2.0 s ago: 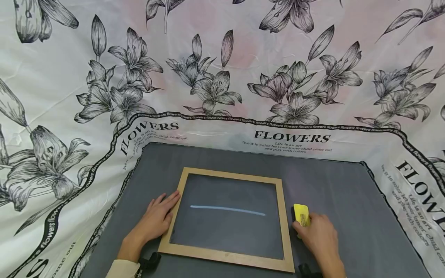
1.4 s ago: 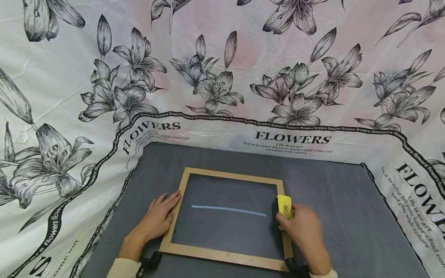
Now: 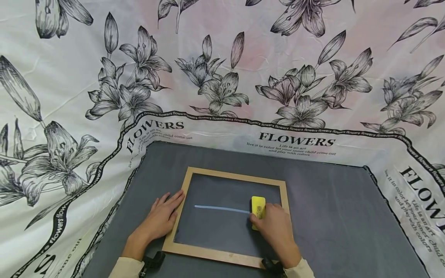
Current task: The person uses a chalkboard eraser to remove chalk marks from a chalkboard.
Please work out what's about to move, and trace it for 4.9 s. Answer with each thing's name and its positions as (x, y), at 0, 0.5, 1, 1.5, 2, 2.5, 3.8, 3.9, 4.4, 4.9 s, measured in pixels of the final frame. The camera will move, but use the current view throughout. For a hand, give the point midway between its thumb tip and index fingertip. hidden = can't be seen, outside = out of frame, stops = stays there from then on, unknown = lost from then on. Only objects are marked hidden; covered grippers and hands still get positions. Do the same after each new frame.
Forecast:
yellow chalkboard eraser: (258, 212) (247, 211) (233, 209) (221, 207) (210, 205) (202, 205) (203, 206) (203, 206) (207, 207) (213, 208)
right hand: (261, 213) (249, 210) (236, 208) (224, 205) (213, 203) (206, 203) (207, 203) (207, 203) (211, 204) (217, 206)

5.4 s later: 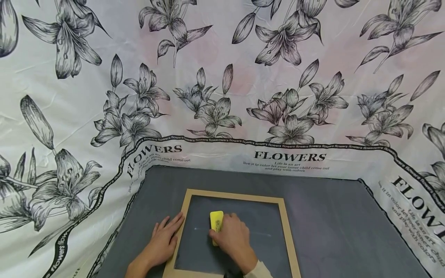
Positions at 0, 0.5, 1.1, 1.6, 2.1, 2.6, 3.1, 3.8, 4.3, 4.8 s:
yellow chalkboard eraser: (217, 228) (222, 227) (226, 228) (229, 228) (232, 229) (237, 229) (243, 228) (252, 229) (259, 230) (264, 231)
right hand: (220, 225) (225, 225) (229, 224) (232, 225) (235, 224) (240, 224) (246, 224) (255, 225) (262, 227) (268, 228)

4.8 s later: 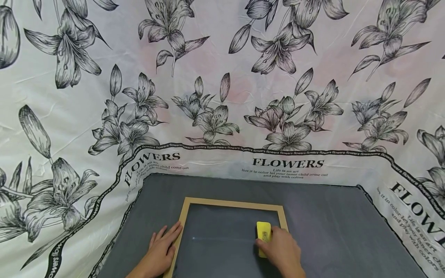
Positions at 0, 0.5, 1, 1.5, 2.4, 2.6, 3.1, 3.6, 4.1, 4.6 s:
yellow chalkboard eraser: (264, 239) (268, 240) (268, 240) (265, 240) (249, 239) (246, 239) (239, 238) (232, 237) (226, 236) (222, 235)
right hand: (267, 235) (271, 236) (271, 236) (268, 238) (252, 237) (249, 237) (242, 236) (234, 235) (229, 234) (225, 233)

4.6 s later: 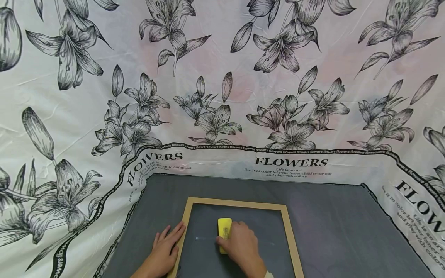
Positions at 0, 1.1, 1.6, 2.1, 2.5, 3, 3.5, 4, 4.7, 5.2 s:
yellow chalkboard eraser: (225, 235) (212, 234) (206, 236) (206, 235) (211, 236) (216, 236) (223, 236) (229, 237) (236, 236) (240, 236)
right hand: (228, 232) (215, 232) (209, 233) (210, 233) (214, 233) (219, 234) (226, 234) (232, 234) (239, 233) (244, 234)

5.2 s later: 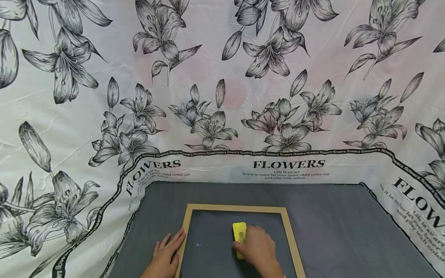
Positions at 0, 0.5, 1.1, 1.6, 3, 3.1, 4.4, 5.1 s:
yellow chalkboard eraser: (240, 240) (247, 240) (255, 240) (263, 241) (268, 242) (267, 242) (248, 241) (237, 241)
right hand: (244, 238) (250, 238) (258, 239) (265, 239) (270, 241) (269, 241) (251, 240) (240, 238)

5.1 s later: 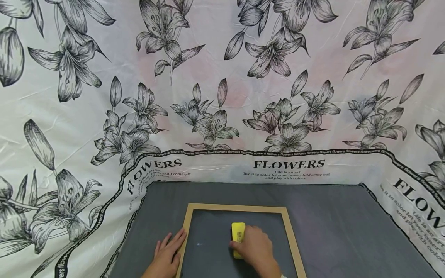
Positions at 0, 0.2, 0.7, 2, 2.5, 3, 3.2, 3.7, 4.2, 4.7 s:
yellow chalkboard eraser: (238, 240) (236, 240) (231, 239) (217, 240) (213, 240) (208, 240) (207, 240) (207, 241) (211, 241) (218, 241)
right hand: (241, 238) (240, 238) (233, 237) (220, 238) (216, 238) (211, 239) (210, 239) (211, 239) (214, 239) (221, 240)

